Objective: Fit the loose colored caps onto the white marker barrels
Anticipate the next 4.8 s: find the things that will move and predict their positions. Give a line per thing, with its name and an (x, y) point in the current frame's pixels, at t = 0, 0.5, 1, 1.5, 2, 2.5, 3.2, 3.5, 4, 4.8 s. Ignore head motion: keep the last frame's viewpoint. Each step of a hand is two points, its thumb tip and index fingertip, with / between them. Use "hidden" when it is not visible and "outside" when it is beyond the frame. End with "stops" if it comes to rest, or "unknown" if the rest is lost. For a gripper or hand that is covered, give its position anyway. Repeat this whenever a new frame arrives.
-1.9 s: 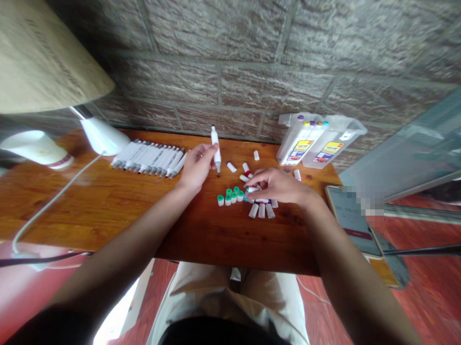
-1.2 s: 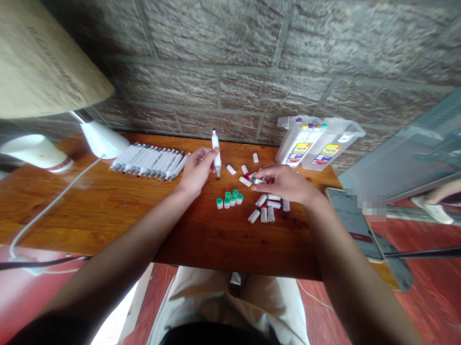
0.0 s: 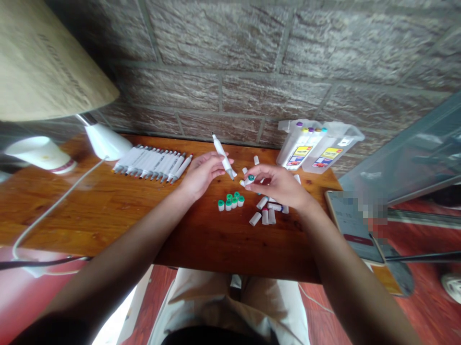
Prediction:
white marker barrel: (224, 157) (224, 155) (222, 157) (223, 155) (218, 155) (219, 153) (235, 167) stops
white cap with dark teal end: (250, 180) (250, 180) (246, 192) stops
left hand: (225, 157)/(227, 155) (225, 160)/(229, 155) (224, 160)/(228, 154) (222, 160)/(227, 154) (221, 158)/(226, 152) (222, 158)/(225, 152) (241, 174)/(243, 164) (239, 175)/(244, 163) (238, 175)/(244, 163) (240, 173)/(242, 168)
right hand: (247, 187)/(245, 179) (247, 189)/(243, 182) (248, 195)/(243, 192) (255, 185)/(250, 180) (270, 172)/(265, 171) (283, 169)/(278, 170) (254, 173)/(247, 174) (253, 173)/(250, 172) (249, 174)/(247, 173) (248, 174)/(242, 172)

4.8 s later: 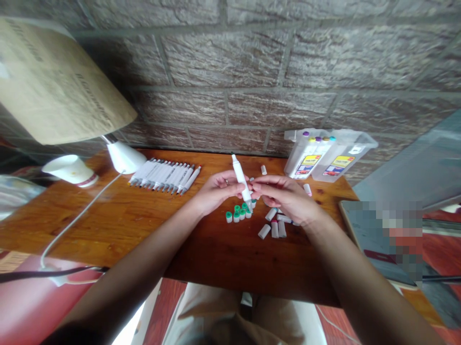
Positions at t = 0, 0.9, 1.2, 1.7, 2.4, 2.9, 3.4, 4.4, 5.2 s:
right hand: (255, 187)/(249, 185) (248, 194)/(246, 186) (247, 195)/(248, 188) (247, 195)/(247, 189) (247, 195)/(245, 187) (248, 195)/(243, 186) (248, 193)/(243, 185) (244, 199)/(243, 186) (249, 194)/(243, 183)

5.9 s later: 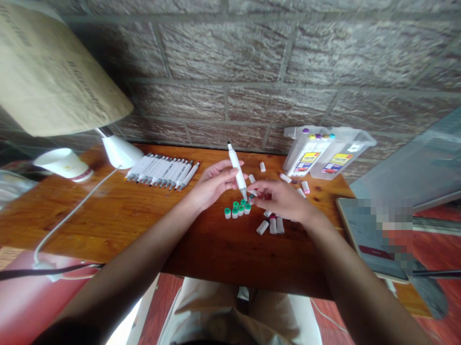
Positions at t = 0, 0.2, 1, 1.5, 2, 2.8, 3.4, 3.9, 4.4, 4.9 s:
white marker barrel: (238, 171) (236, 167) (223, 160) (228, 161) (228, 164) (241, 172) (236, 175) (236, 181) (236, 178) (228, 172)
white cap with dark teal end: (251, 196) (255, 196) (249, 175) (252, 176) (251, 176) (280, 156) (260, 169) (256, 176) (256, 174) (265, 168)
left hand: (240, 171)/(243, 163) (236, 168)/(239, 160) (229, 164)/(227, 152) (232, 167)/(232, 159) (234, 167)/(233, 159) (242, 183)/(245, 174) (241, 182)/(244, 172) (245, 186)/(248, 177) (244, 183)/(246, 176) (237, 175)/(237, 168)
right hand: (253, 199)/(247, 194) (252, 199)/(249, 199) (254, 177)/(251, 176) (249, 179)/(240, 183) (248, 181)/(241, 184) (278, 160)/(279, 153) (259, 174)/(257, 168) (252, 182)/(250, 175) (252, 182)/(251, 173) (264, 172)/(263, 168)

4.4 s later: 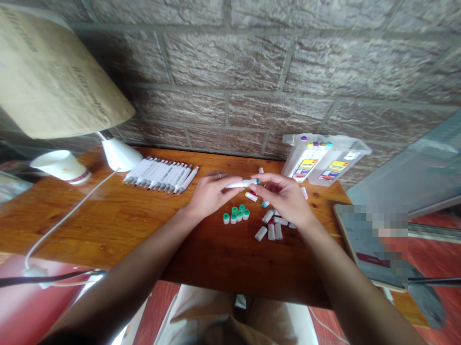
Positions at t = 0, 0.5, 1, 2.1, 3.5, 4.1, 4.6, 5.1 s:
white marker barrel: (235, 184) (227, 178) (222, 165) (226, 175) (264, 175) (271, 174) (282, 170) (285, 174)
white cap with dark teal end: (255, 181) (264, 176) (254, 203) stops
white cap with green end: (226, 218) (226, 218) (226, 218) (226, 218) (227, 219) (219, 165) (232, 173) (236, 176)
left hand: (243, 189)/(245, 183) (236, 181)/(236, 174) (230, 167)/(229, 165) (225, 159)/(226, 165) (229, 228)/(228, 214) (219, 167)/(216, 163) (235, 181)/(229, 170) (238, 185)/(238, 171)
right hand: (251, 189)/(249, 180) (262, 179)/(262, 175) (257, 206)/(248, 202) (255, 189)/(251, 189) (262, 179)/(256, 178) (267, 174)/(269, 183) (276, 166)/(266, 171) (265, 173)/(262, 170)

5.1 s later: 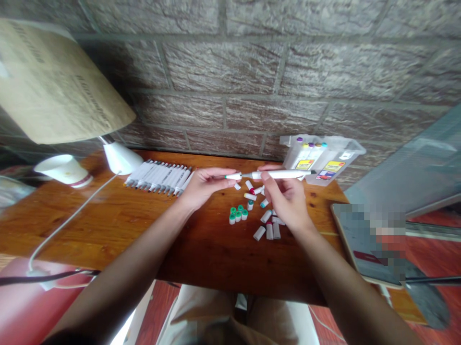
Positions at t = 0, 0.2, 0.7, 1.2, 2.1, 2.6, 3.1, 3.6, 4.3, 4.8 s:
white marker barrel: (281, 174) (280, 176) (282, 178) (283, 178) (291, 176) (279, 182) (292, 177) (282, 183) (297, 173) (297, 173)
left hand: (235, 186)/(235, 172) (236, 187)/(236, 173) (235, 186)/(234, 173) (235, 187)/(236, 173) (236, 188)/(235, 175) (239, 189)/(238, 178) (237, 181)/(237, 173) (238, 180)/(242, 178) (237, 183)/(243, 181) (237, 181)/(242, 186)
right hand: (261, 173)/(258, 170) (260, 175)/(256, 173) (263, 176)/(259, 175) (262, 178)/(258, 179) (268, 177)/(265, 175) (258, 183)/(255, 183) (270, 176)/(267, 173) (259, 183)/(255, 178) (273, 171)/(269, 172) (274, 171)/(271, 173)

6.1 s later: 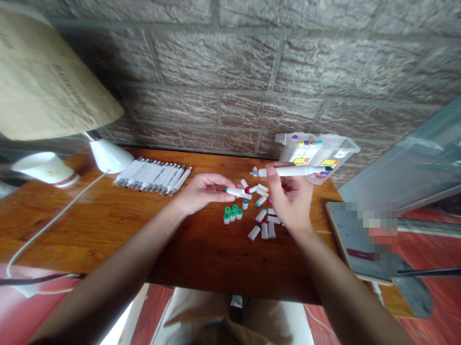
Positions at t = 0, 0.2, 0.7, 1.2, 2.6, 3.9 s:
white marker barrel: (291, 172) (291, 169) (292, 170) (294, 167) (279, 170) (277, 169)
white cap with green end: (234, 192) (234, 187) (227, 176) (232, 178) (227, 188) (229, 186)
left hand: (235, 200)/(234, 189) (233, 193)/(236, 182) (228, 183)/(225, 172) (228, 179)/(229, 176) (224, 194)/(224, 185) (234, 185)/(232, 187)
right hand: (268, 169)/(267, 171) (269, 169)/(266, 170) (272, 167)/(268, 168) (273, 165)/(268, 168) (281, 165)/(271, 165) (280, 163)/(282, 174)

